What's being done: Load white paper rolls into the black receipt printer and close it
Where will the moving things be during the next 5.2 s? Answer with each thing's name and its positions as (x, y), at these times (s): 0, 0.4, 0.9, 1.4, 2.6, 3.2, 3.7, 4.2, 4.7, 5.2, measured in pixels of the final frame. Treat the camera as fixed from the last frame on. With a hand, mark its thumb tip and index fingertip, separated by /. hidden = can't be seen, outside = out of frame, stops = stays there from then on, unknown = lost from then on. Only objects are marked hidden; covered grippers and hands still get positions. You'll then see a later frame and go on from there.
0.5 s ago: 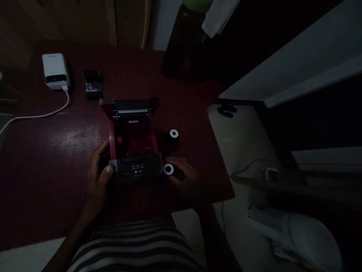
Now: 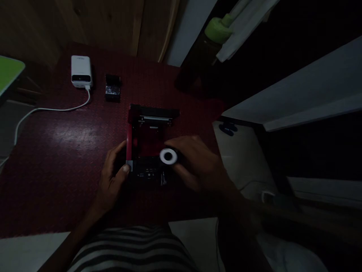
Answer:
white paper roll in black wrapper, wide core: (169, 159) (147, 147) (148, 145) (149, 149) hidden hidden (147, 153) (147, 153) (144, 148) (195, 161)
left hand: (127, 163)/(127, 142) (128, 162)/(126, 141) (127, 162)/(126, 141) (119, 125)/(115, 109) (136, 152)/(129, 137) (132, 161)/(129, 143) (134, 160)/(130, 142) (131, 164)/(126, 144) (129, 169)/(127, 146) (128, 168)/(125, 145)
right hand: (174, 159)/(162, 148) (151, 146)/(145, 150) (149, 147)/(138, 146) (156, 157)/(148, 162) (162, 169)/(153, 160) (166, 174)/(175, 156) (165, 173)/(172, 159) (170, 171)/(172, 160) (143, 146)/(136, 147) (188, 164)/(189, 151)

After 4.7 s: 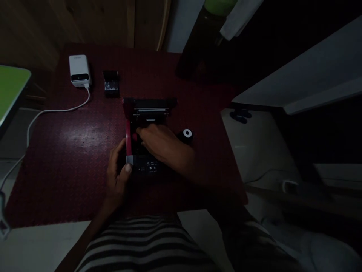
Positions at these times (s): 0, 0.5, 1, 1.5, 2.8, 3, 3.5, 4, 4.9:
white paper roll in black wrapper, small core: (186, 136) (186, 136) (186, 136) (186, 136) (146, 140) (146, 140) (146, 139) (152, 142) (152, 142)
white paper roll in black wrapper, wide core: (145, 141) (194, 148) (178, 163) stops
left hand: (129, 162)/(127, 140) (129, 161)/(126, 139) (128, 161)/(126, 142) (129, 160)/(126, 142) (129, 162)/(126, 140) (129, 162)/(125, 140) (126, 159)/(125, 139) (116, 88)/(132, 102) (136, 144)/(130, 129)
right hand: (144, 140)/(137, 141) (188, 152)/(188, 138) (176, 168)/(172, 158) (212, 161)/(205, 156) (152, 141)/(146, 144) (150, 141)/(145, 146) (148, 154)/(139, 158) (155, 152)/(146, 158) (149, 161)/(146, 162)

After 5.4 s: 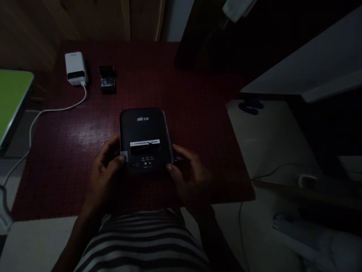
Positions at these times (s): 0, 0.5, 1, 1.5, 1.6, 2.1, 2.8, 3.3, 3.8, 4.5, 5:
white paper roll in black wrapper, small core: (142, 135) (142, 135) (142, 135) (140, 135) (140, 135) (208, 95) (174, 115) stops
white paper roll in black wrapper, wide core: (176, 156) (176, 156) (176, 156) (176, 156) (176, 156) (176, 156) (176, 156) (195, 152) (142, 134) (144, 135) (142, 137)
left hand: (124, 154)/(122, 136) (127, 151)/(124, 135) (123, 154)/(121, 134) (121, 157)/(121, 137) (121, 157)/(121, 136) (121, 156)/(121, 136) (121, 156)/(121, 136) (121, 156)/(121, 137) (122, 155)/(121, 137) (123, 157)/(121, 137) (114, 134)/(113, 119)
right hand: (169, 162)/(171, 147) (167, 161)/(170, 147) (169, 151)/(167, 140) (142, 136)/(135, 140) (142, 137)/(134, 135) (198, 102)/(206, 92) (183, 148)/(179, 139) (183, 158)/(177, 145) (147, 133)/(140, 137) (148, 135)/(138, 139) (154, 151)/(141, 153)

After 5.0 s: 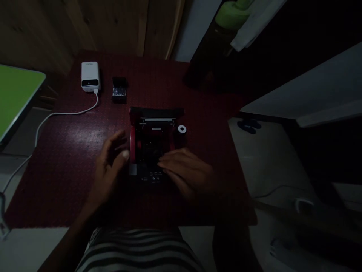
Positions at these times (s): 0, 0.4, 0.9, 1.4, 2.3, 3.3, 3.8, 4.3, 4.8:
black receipt printer with red interior: (154, 150) (159, 157) (157, 154) (156, 156) (156, 155) (153, 150) (155, 150) stops
white paper roll in black wrapper, wide core: (152, 152) hidden hidden hidden (153, 154) (151, 148) (185, 151) (186, 169) (186, 169)
left hand: (127, 147)/(125, 130) (134, 122)/(135, 122) (140, 153)/(133, 136) (134, 160)/(131, 144) (136, 162)/(132, 145) (125, 160)/(131, 147) stops
right hand: (164, 168)/(151, 169) (166, 173)/(155, 174) (168, 173)/(158, 167) (177, 177)/(174, 160) (166, 184)/(175, 164) (151, 148)/(143, 149) (183, 157)/(183, 145) (183, 174)/(181, 163) (195, 150)/(195, 139)

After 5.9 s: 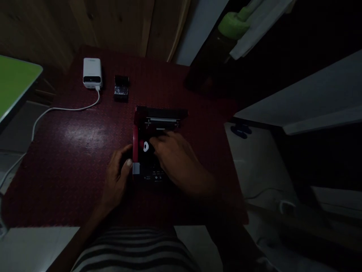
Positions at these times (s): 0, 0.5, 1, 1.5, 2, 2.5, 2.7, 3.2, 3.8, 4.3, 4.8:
black receipt printer with red interior: (156, 149) (156, 148) (156, 150) (158, 156) (156, 153) (157, 153) (157, 153) (157, 151) stops
white paper roll in black wrapper, small core: (153, 147) (152, 145) (155, 148) hidden hidden hidden hidden (156, 150) (151, 145) (167, 153) (187, 140)
left hand: (129, 157)/(133, 146) (129, 157)/(133, 145) (119, 140)/(127, 131) (142, 133)/(137, 121) (144, 152)/(136, 136) (140, 162)/(134, 144) (139, 163)/(134, 143) (140, 161)/(136, 142) (135, 175)/(134, 146) (139, 174)/(134, 146) (138, 172)/(135, 146)
right hand: (158, 147)/(150, 151) (157, 145)/(149, 153) (162, 166)/(148, 167) (168, 169)/(160, 171) (166, 170)/(156, 168) (178, 181)/(171, 179) (184, 183)/(177, 180) (185, 173)/(177, 170) (153, 147)/(145, 149) (169, 152)/(164, 145) (181, 141)/(184, 136)

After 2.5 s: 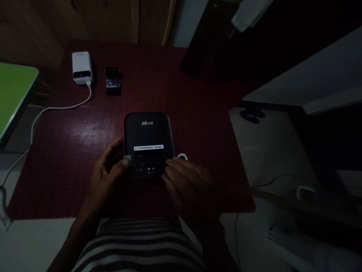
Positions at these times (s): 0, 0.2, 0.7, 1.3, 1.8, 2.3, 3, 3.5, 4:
white paper roll in black wrapper, small core: hidden hidden (148, 141) (145, 137) (153, 143) (184, 129) stops
white paper roll in black wrapper, wide core: (182, 158) (182, 158) (182, 158) (182, 158) (182, 158) (182, 158) (184, 159) (146, 137) (147, 138)
left hand: (131, 155)/(126, 138) (130, 156)/(126, 137) (131, 154)/(128, 136) (126, 167)/(125, 139) (130, 166)/(125, 139) stops
right hand: (170, 171)/(163, 170) (177, 173)/(169, 170) (178, 163)/(169, 160) (147, 139)/(139, 142) (157, 142)/(151, 135) (178, 131)/(181, 125) (180, 162)/(180, 153) (154, 139)/(142, 134) (152, 139)/(142, 140)

